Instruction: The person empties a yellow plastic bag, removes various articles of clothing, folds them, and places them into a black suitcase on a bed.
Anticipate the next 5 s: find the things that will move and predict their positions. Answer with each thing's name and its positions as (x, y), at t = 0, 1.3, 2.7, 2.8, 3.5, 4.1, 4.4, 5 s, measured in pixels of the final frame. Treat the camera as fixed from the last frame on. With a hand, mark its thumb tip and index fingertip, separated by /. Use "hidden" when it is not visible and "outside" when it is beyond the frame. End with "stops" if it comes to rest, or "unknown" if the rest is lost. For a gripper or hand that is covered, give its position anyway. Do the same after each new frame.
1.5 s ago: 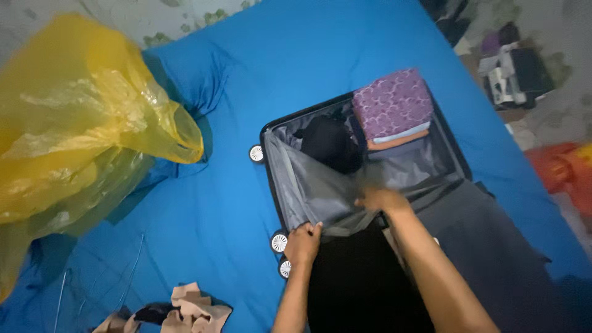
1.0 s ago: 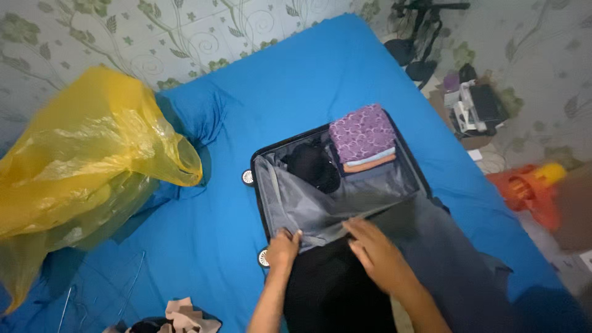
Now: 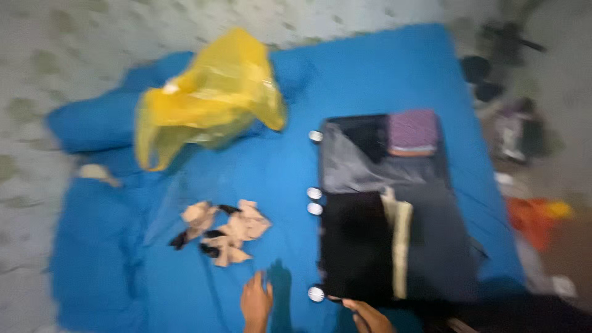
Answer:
beige split-toe sock: hidden (250, 251) (288, 318) (287, 314) (289, 299) stops
beige split-toe sock: hidden hidden (253, 261) (253, 261) (253, 261) (266, 290) outside (345, 307)
left hand: (269, 281)/(262, 269) outside (243, 327)/(238, 318) (242, 328)/(235, 317) outside (248, 315)/(237, 295) outside (288, 323)/(287, 314)
right hand: (356, 314)/(348, 300) (242, 252)/(242, 253) (308, 297)/(309, 294) (308, 298)/(311, 291) (269, 278)/(268, 271) (264, 308)/(265, 292) (293, 320)/(290, 313) (385, 289)/(384, 284)

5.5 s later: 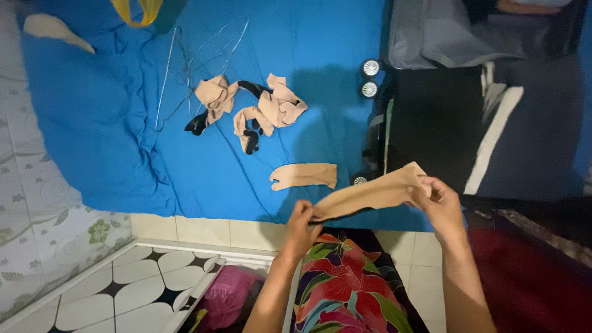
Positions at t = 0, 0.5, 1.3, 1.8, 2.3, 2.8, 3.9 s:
beige split-toe sock: (368, 194) (319, 169) (325, 130) (316, 129) stops
beige split-toe sock: hidden hidden (301, 92) (295, 83) (348, 119) (304, 226) (326, 258)
left hand: (322, 226)/(319, 215) (268, 196)/(269, 190) (275, 177)/(272, 163) (289, 154)/(287, 134) (292, 184)/(282, 171) (273, 214)/(264, 201) (320, 266)/(305, 233)
right hand: (412, 188)/(411, 180) (368, 158)/(371, 148) (349, 133)/(358, 125) (298, 92)/(295, 87) (349, 116)/(353, 115) (325, 245)/(322, 237) (331, 267)/(318, 248)

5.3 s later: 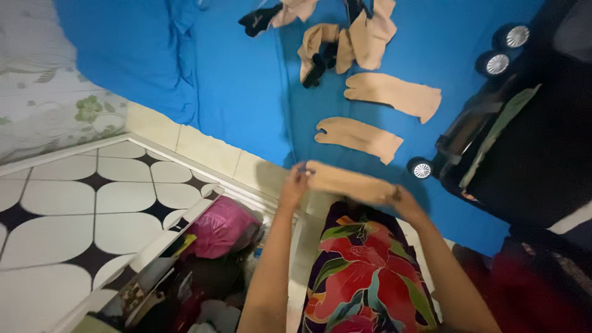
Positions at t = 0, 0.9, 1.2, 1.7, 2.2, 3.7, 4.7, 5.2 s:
beige split-toe sock: (350, 183) (345, 167) stops
beige split-toe sock: (366, 42) (373, 39) (363, 151) (363, 215) (355, 217) (346, 202) (427, 88) (415, 59)
left hand: (306, 174)/(303, 167) (291, 193)/(286, 183) (319, 170)/(336, 171) (335, 195)/(333, 189) (313, 206)/(314, 204) (309, 200)/(306, 192) (369, 84)/(364, 60) (343, 79)/(341, 70)
right hand: (380, 198)/(387, 188) (386, 64)/(382, 62) (384, 158)/(388, 150) (388, 237)/(387, 238) (397, 225)/(396, 219) (397, 209)/(384, 211) (473, 119)/(488, 107) (425, 121)/(433, 107)

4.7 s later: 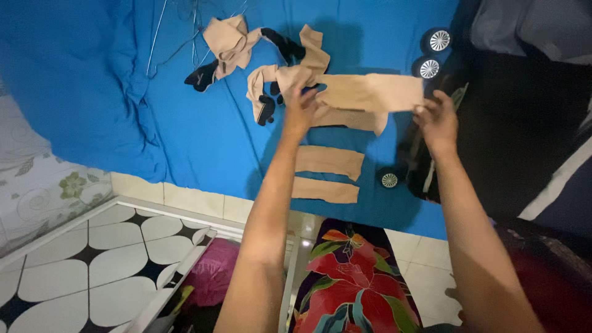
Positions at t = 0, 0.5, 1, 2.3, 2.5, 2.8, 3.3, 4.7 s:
beige split-toe sock: (370, 93) (344, 74) stops
beige split-toe sock: hidden hidden hidden (315, 159) (335, 178) (333, 204) (343, 255) outside
bunch of beige and black socks: (278, 74) (278, 74) (226, 40) (192, 74) stops
left hand: (315, 101)/(304, 81) (295, 100)/(292, 92) (198, 46)/(184, 31) (287, 150)/(292, 143) (297, 170)/(302, 163) (327, 203)/(317, 193) (346, 268)/(334, 264) outside
right hand: (420, 111)/(432, 97) (382, 121)/(386, 106) (343, 81)/(344, 65) (352, 174)/(357, 173) (382, 191)/(393, 186) (370, 217)/(379, 203) (355, 249)/(354, 244) outside

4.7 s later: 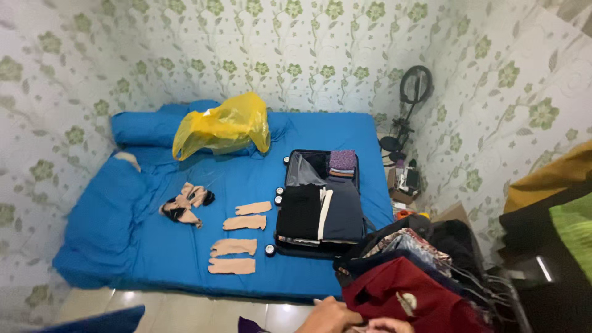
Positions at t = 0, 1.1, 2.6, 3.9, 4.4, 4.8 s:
beige split-toe sock: (359, 328) (294, 250) (328, 215) (290, 200) (292, 245) (304, 266)
left hand: (353, 328)/(352, 324) (287, 253)/(289, 249) (335, 206)/(327, 202) (290, 198)/(287, 193) (289, 245)/(283, 240) (301, 256)/(297, 254)
right hand: (364, 324)/(361, 319) (301, 249)/(301, 246) (342, 210)/(343, 207) (315, 193)/(316, 192) (307, 247)/(310, 240) (323, 258)/(324, 253)

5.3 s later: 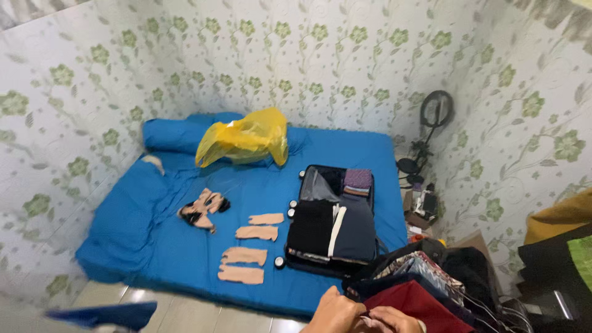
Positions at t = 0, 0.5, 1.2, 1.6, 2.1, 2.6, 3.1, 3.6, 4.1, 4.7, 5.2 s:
beige split-toe sock: (368, 324) outside (320, 297) (294, 237) (274, 214) (285, 200) (285, 201) (259, 186) (250, 247) (258, 287) (259, 283)
left hand: (363, 320)/(359, 316) outside/(362, 332) (325, 294)/(316, 288) (300, 229)/(291, 226) (278, 196)/(279, 196) (286, 188)/(286, 190) (286, 189)/(280, 193) (257, 175)/(258, 181) (214, 234)/(217, 236) (230, 287)/(232, 290) (236, 283)/(235, 281)
right hand: (373, 321)/(373, 313) (374, 331)/(374, 324) (331, 292)/(334, 287) (327, 211)/(324, 212) (288, 193)/(289, 192) (288, 185)/(285, 186) (295, 181)/(297, 182) (262, 167)/(261, 167) (279, 262)/(279, 265) (283, 288)/(282, 290) (277, 287)/(280, 288)

